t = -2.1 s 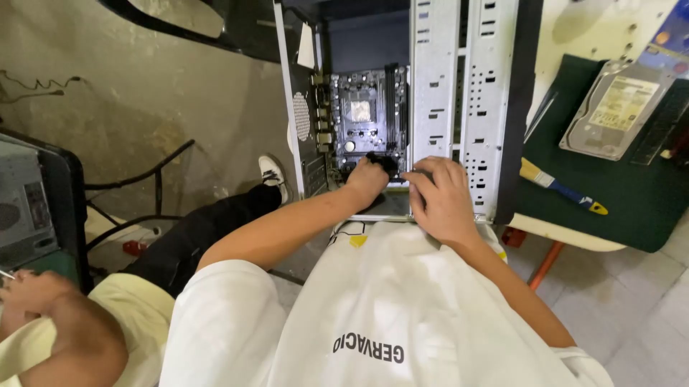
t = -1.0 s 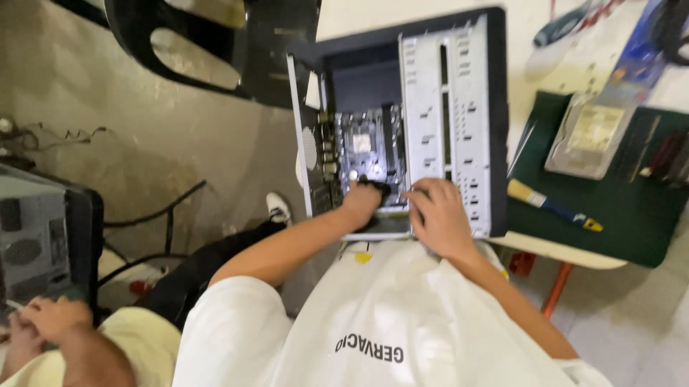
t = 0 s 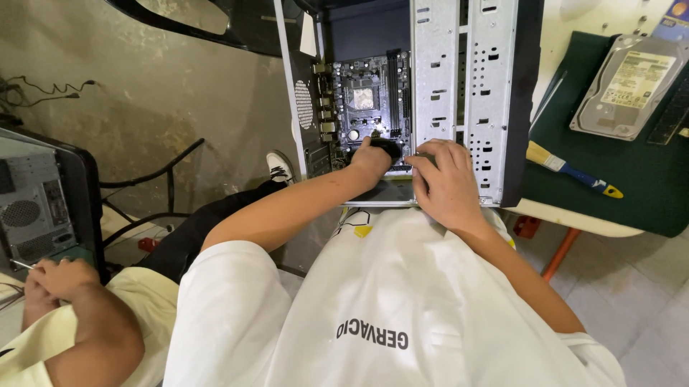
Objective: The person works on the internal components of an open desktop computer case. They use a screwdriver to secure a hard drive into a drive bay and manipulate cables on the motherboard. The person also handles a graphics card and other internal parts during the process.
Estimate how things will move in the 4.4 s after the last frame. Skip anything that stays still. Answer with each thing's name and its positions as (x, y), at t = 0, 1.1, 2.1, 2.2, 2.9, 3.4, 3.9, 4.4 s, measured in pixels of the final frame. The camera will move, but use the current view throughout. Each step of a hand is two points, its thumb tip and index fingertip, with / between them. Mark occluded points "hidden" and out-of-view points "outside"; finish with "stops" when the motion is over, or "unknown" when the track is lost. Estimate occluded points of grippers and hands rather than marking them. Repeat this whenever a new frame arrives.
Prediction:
small black graphics card: (384, 148) (382, 141) (386, 148) (388, 147) (370, 149) (383, 151) (381, 144) (376, 141)

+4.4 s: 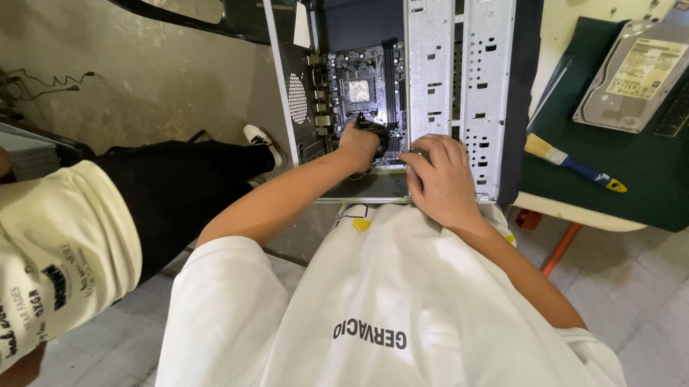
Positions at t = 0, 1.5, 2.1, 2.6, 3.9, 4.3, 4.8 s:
small black graphics card: (372, 133) (387, 134) (357, 141) (377, 144) (371, 143) (383, 141) (386, 140)
left hand: (360, 154)/(365, 156) (376, 160)/(380, 155) (359, 162)/(357, 150) (287, 183)/(285, 174) (287, 181)/(289, 169) stops
right hand: (411, 165)/(404, 156) (410, 164)/(403, 157) (378, 167)/(367, 166) (378, 151)/(381, 154) (370, 148)/(372, 150) (382, 151)/(388, 150) (380, 149)/(386, 148)

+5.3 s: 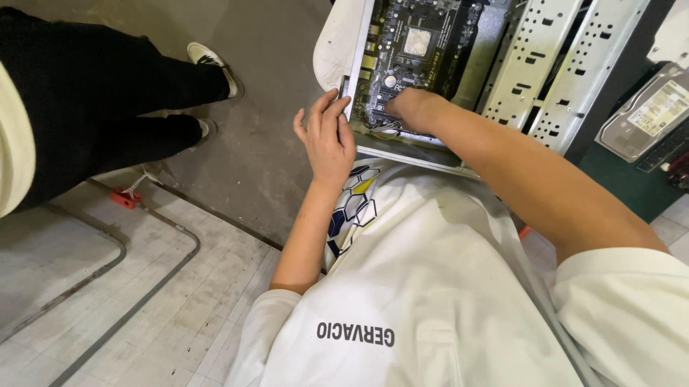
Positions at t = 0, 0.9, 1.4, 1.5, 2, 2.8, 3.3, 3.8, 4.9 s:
right hand: (408, 121)/(397, 119) (401, 129)/(413, 129) (404, 131)/(406, 127) (404, 129)/(408, 126) (402, 131)/(405, 127) (405, 128)/(406, 129) (401, 121)/(406, 121) (396, 123)/(404, 123) (396, 126)/(405, 132)

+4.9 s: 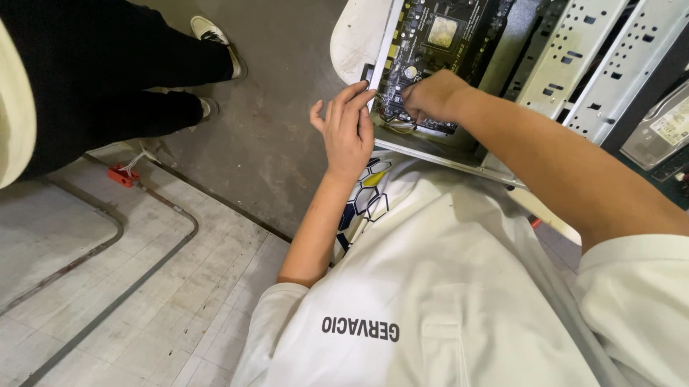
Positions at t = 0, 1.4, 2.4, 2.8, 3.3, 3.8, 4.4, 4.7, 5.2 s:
small black graphics card: (416, 105) (420, 111) (424, 98) (426, 101) (429, 103) (428, 99) (432, 105) (418, 89) (430, 102)
left hand: (362, 109)/(374, 94) (401, 126)/(422, 117) (411, 114)/(413, 124) (410, 118)/(411, 125) (414, 119)/(415, 127) (410, 114)/(410, 121) (419, 122)/(419, 129) (406, 123)/(406, 111) (412, 119)/(414, 125)
right hand: (415, 119)/(424, 126) (495, 118)/(501, 105) (517, 138)/(521, 126) stops

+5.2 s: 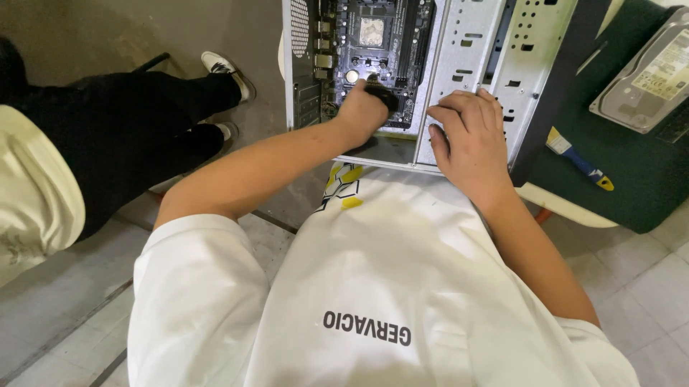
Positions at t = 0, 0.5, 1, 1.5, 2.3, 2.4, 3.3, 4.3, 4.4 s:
left hand: (365, 116)/(370, 121) (359, 136)/(371, 116) (365, 124)/(376, 124) (367, 133)/(370, 133) (364, 129)/(370, 131) (364, 126)/(372, 124) (369, 122)/(389, 101) (368, 126)/(370, 130) (367, 125)/(369, 128)

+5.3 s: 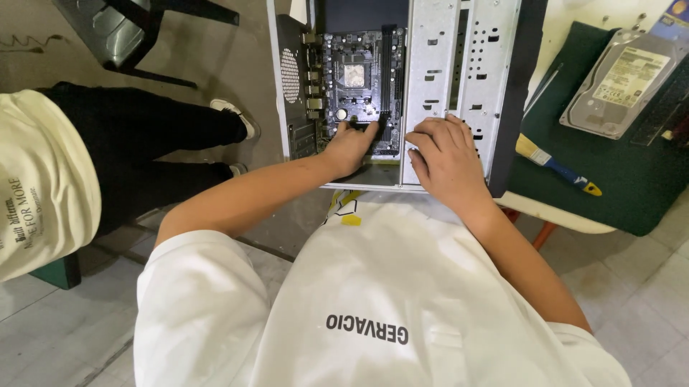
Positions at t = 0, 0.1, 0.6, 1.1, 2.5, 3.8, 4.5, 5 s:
left hand: (356, 158)/(371, 135) (359, 158)/(374, 135) (359, 154)/(382, 134) (359, 150)/(377, 134) (357, 150)/(360, 155) (354, 152)/(361, 150) (353, 149)/(358, 150) (359, 153)/(362, 159)

